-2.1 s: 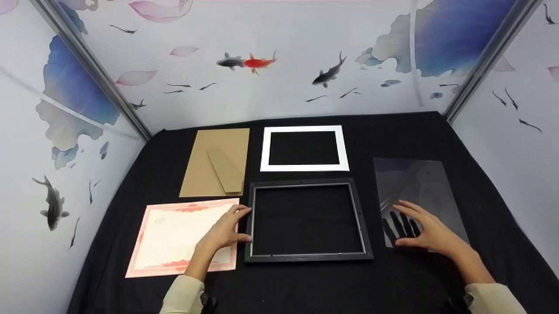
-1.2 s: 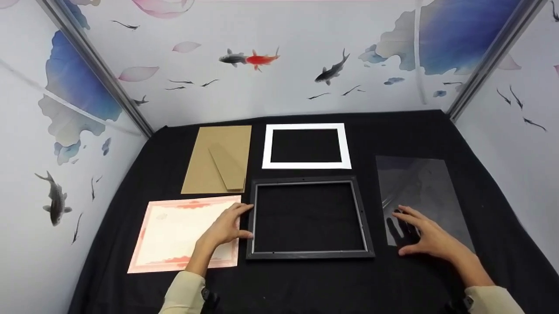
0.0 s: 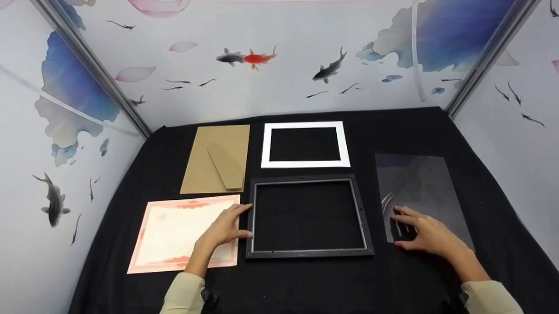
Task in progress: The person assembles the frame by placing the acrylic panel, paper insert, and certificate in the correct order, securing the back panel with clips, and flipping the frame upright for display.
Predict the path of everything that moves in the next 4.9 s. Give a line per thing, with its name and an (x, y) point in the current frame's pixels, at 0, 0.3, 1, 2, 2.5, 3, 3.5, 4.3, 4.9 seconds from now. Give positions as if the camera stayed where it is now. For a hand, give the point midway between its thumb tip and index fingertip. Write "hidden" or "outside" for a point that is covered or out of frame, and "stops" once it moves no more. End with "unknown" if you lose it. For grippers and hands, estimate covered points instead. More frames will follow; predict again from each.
clear acrylic panel: (421, 196) (422, 197) (421, 196) (421, 193) (424, 187) (424, 181) (425, 180) (430, 169) (427, 168)
right hand: (395, 229) (394, 228) (395, 223) (396, 214) (403, 201) (408, 194) (414, 194) (436, 182) (431, 177)

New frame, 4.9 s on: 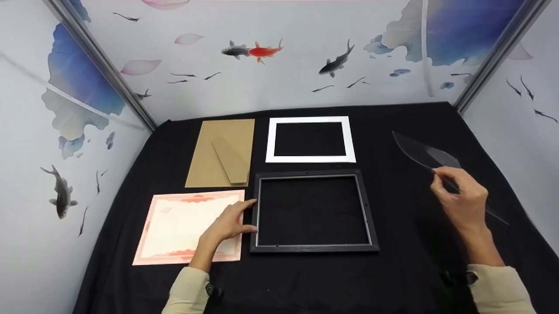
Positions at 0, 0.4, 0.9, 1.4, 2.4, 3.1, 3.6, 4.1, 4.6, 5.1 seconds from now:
clear acrylic panel: (436, 164) (442, 159) (432, 151) (416, 153) (377, 160) (345, 167) (335, 172) (328, 177) (322, 178) (318, 187)
left hand: (261, 214) (261, 215) (261, 214) (261, 215) (265, 195) (277, 176) (283, 177) (279, 179) (272, 181) (269, 188)
right hand: (440, 173) (447, 160) (463, 145) (489, 133) (445, 134) (412, 139) (396, 143) (393, 148) (385, 168) (377, 183)

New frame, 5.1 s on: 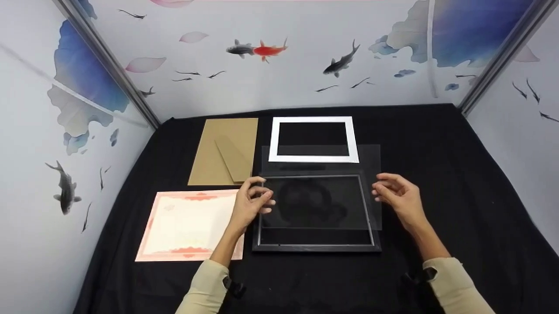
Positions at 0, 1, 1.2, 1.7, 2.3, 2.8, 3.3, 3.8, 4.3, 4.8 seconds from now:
clear acrylic panel: (321, 187) (315, 197) (315, 199) (314, 202) (315, 205) stops
left hand: (272, 187) (267, 196) (267, 200) (267, 200) (266, 202) stops
right hand: (380, 184) (369, 193) (368, 195) (368, 197) (368, 199) (368, 200) (368, 201) (367, 201) (369, 204) (369, 205)

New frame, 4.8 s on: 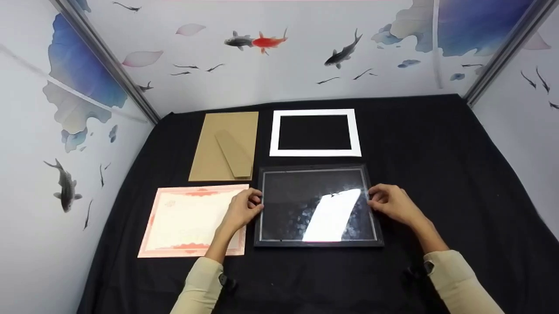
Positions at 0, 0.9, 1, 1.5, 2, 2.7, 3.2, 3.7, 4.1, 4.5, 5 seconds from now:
clear acrylic panel: (316, 204) (316, 204) (316, 204) (317, 204) (321, 200) (324, 196) stops
black picture frame: (316, 204) (316, 204) (316, 204) (317, 204) (321, 200) (324, 196) stops
left hand: (266, 201) (266, 199) (266, 199) (264, 197) (270, 192) (275, 189) (274, 191) stops
right hand: (371, 199) (374, 200) (373, 200) (374, 200) (379, 197) (383, 194) (383, 195) (382, 195) (384, 185) (381, 172) (371, 166)

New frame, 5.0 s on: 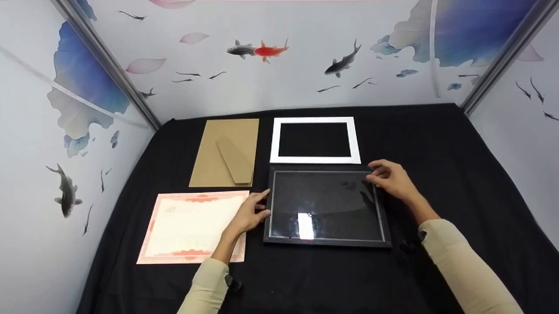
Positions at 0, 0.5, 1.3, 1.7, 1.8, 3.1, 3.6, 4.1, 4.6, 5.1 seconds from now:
white paper mat insert: (314, 140) (314, 140) (314, 140) (314, 140) (314, 140) (315, 139) (316, 136) (324, 128) (326, 139) (324, 147)
right hand: (371, 173) (363, 168) (359, 162) (356, 160) (356, 160) (350, 161) (352, 158) (360, 155) (364, 166) (365, 176)

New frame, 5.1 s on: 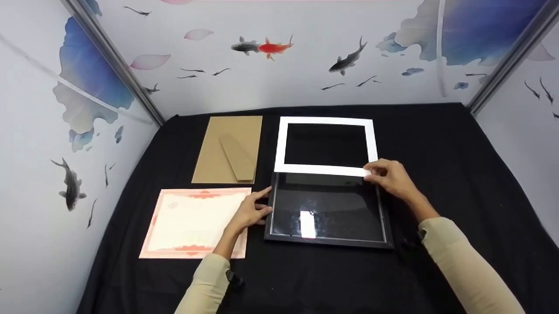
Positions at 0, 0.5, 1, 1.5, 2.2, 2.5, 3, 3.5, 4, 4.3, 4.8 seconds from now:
clear acrylic panel: (328, 204) (328, 204) (328, 204) (328, 204) (327, 189) stops
black picture frame: (328, 204) (328, 204) (328, 204) (328, 204) (327, 190) stops
white paper mat insert: (327, 146) (329, 157) (326, 172) (328, 170) (329, 176) (330, 181) (327, 188) stops
right hand: (367, 175) (373, 187) (375, 200) (376, 200) (378, 206) (378, 211) (375, 216) (373, 217) (379, 203) (386, 197) (382, 194)

